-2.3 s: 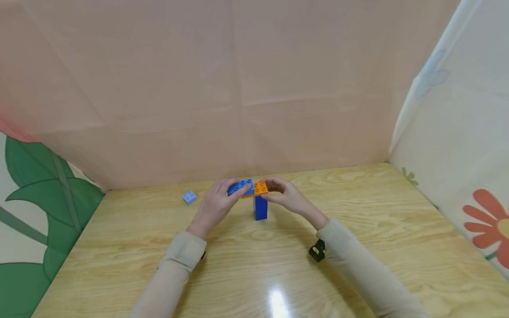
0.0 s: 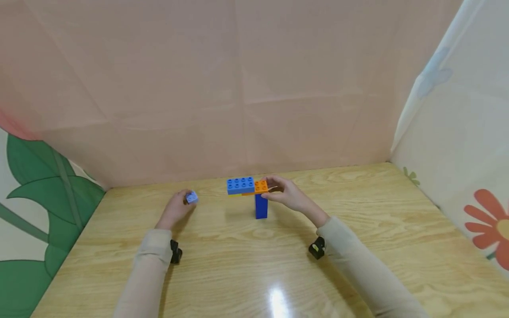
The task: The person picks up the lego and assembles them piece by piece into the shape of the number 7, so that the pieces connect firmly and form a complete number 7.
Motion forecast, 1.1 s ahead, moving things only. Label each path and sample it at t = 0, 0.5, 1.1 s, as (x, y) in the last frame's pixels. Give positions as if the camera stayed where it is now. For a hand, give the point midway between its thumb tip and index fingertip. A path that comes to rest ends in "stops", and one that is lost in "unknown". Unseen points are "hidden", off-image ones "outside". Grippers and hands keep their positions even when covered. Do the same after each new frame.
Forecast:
small light blue lego brick: (192, 197) (201, 178) (245, 167)
left hand: (202, 198) (211, 178) (254, 169)

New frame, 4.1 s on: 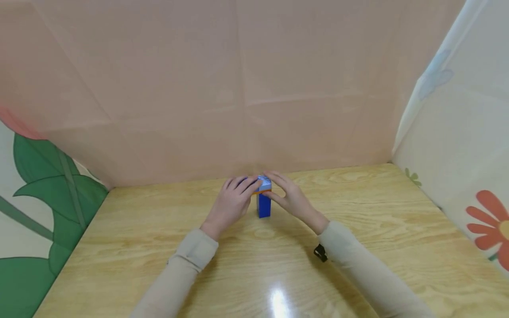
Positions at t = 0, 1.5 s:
left hand: (265, 188) (244, 186)

